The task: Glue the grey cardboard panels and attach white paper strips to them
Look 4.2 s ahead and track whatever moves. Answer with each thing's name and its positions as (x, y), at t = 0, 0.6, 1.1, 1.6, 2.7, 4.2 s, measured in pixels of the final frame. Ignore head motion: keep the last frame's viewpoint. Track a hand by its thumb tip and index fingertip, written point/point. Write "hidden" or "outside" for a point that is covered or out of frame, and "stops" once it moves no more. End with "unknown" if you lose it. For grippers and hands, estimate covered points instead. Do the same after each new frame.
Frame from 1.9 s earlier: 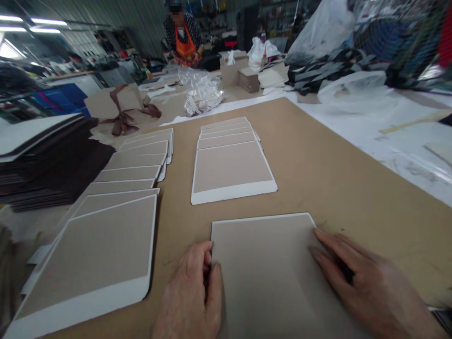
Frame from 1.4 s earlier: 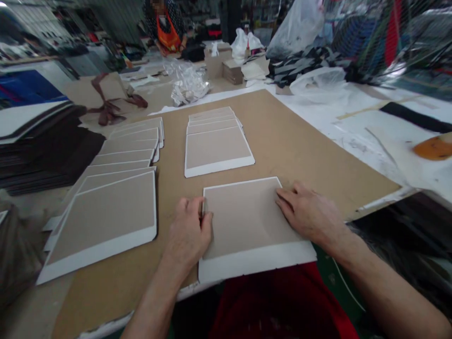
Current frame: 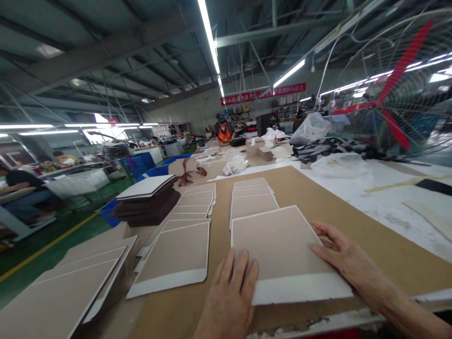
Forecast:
grey cardboard panel with white border: (279, 254) (257, 225) (255, 209) stops
bunch of white-edged grey panels: (67, 287) (67, 287) (67, 287) outside (179, 279) (266, 265)
left hand: (239, 300)/(255, 262) (245, 262)/(246, 236) outside outside (126, 277)/(117, 271) (232, 269)/(227, 260)
right hand: (311, 241)/(307, 225) (282, 225)/(279, 221) (222, 271)/(241, 286) (139, 268)/(140, 268) (209, 232)/(216, 225) (295, 247)/(299, 249)

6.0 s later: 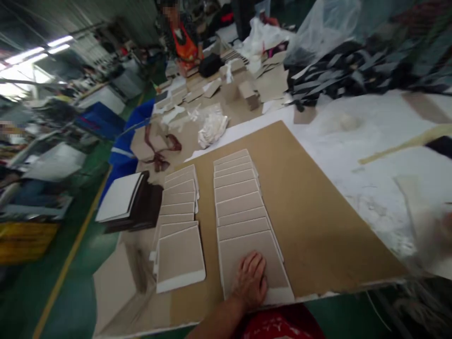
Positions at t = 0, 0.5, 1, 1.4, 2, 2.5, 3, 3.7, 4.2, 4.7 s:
amber glue bottle with green nozzle: hidden hidden hidden (279, 298) (285, 275) (283, 266) (282, 265) (268, 269) (235, 272) (271, 263)
left hand: (261, 276)/(265, 259) (266, 281)/(266, 261) (253, 291)/(256, 273) (237, 294)/(239, 274) (235, 287)/(239, 269) stops

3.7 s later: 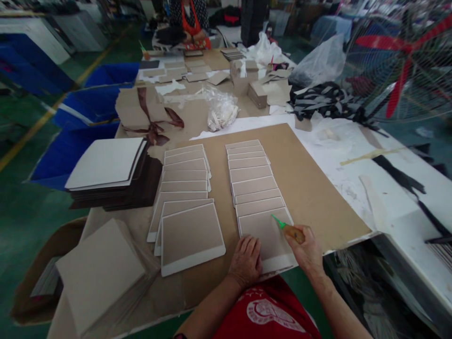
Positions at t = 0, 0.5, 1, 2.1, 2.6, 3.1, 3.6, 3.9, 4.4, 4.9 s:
amber glue bottle with green nozzle: (293, 234) (264, 239) (295, 229) (259, 226) (289, 214) (291, 209) (265, 213) (266, 214) (286, 192) (277, 193)
right hand: (288, 234)/(293, 229) (262, 242)/(264, 234) (289, 226)/(296, 224) (255, 227)/(260, 220) (283, 211)/(289, 210) (284, 209)/(291, 207) (260, 214)/(266, 209) (261, 212)/(267, 209) (280, 191)/(287, 190) (272, 194)/(278, 191)

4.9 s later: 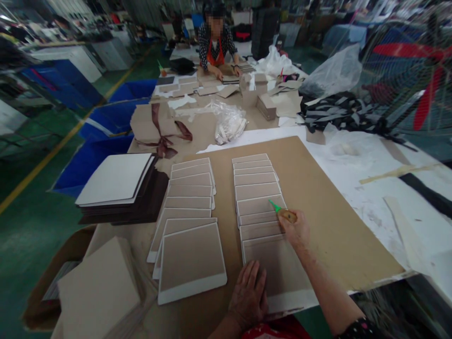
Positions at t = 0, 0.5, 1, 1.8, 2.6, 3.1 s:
amber glue bottle with green nozzle: (287, 216) (257, 221) (292, 202) (256, 202) (285, 186) (260, 187)
left hand: (264, 292)/(266, 272) (263, 292)/(266, 273) (262, 291)/(265, 271) (261, 291)/(265, 272) (261, 285)/(263, 272) (259, 282)/(264, 273)
right hand: (281, 216)/(287, 213) (252, 223)/(257, 217) (285, 201)/(293, 200) (251, 202)/(257, 198) (279, 185)/(286, 185) (255, 188)/(260, 185)

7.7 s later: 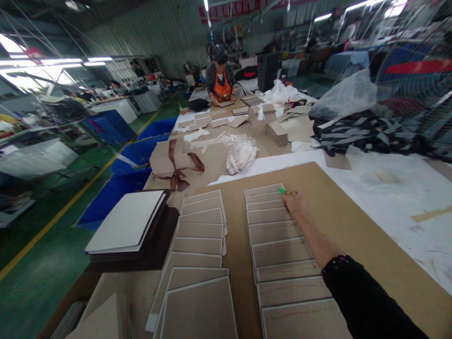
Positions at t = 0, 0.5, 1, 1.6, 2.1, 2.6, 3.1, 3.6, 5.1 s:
amber glue bottle with green nozzle: (290, 195) (268, 198) (266, 202) outside outside outside outside outside (222, 335)
right hand: (285, 195)/(290, 193) (264, 198)/(268, 196) (259, 203)/(266, 200) outside/(247, 323) outside outside outside outside/(237, 332) outside/(228, 317)

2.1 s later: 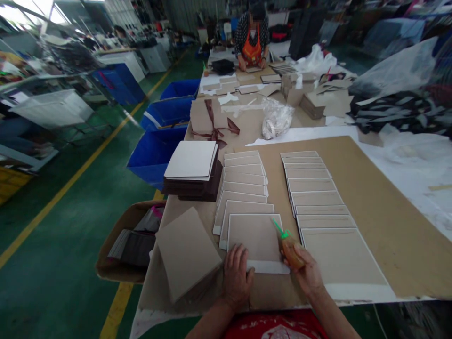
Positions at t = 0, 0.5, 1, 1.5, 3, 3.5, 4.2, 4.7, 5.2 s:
amber glue bottle with green nozzle: (293, 251) (298, 253) (298, 247) (282, 240) (276, 233) (274, 225) (251, 219) (277, 215) (248, 208)
left hand: (247, 268)/(248, 250) (253, 261)/(252, 246) (253, 261)/(254, 245) (253, 261)/(254, 245) (253, 263)/(254, 246) (253, 263)/(254, 246) (255, 265)/(255, 246) stops
right hand: (294, 246)/(291, 244) (300, 249)/(302, 248) (292, 244)/(300, 239) (277, 240)/(283, 234) (269, 232)/(276, 227) (268, 224)/(275, 220) (245, 218)/(250, 215) (271, 213)/(278, 210) (243, 208)/(249, 204)

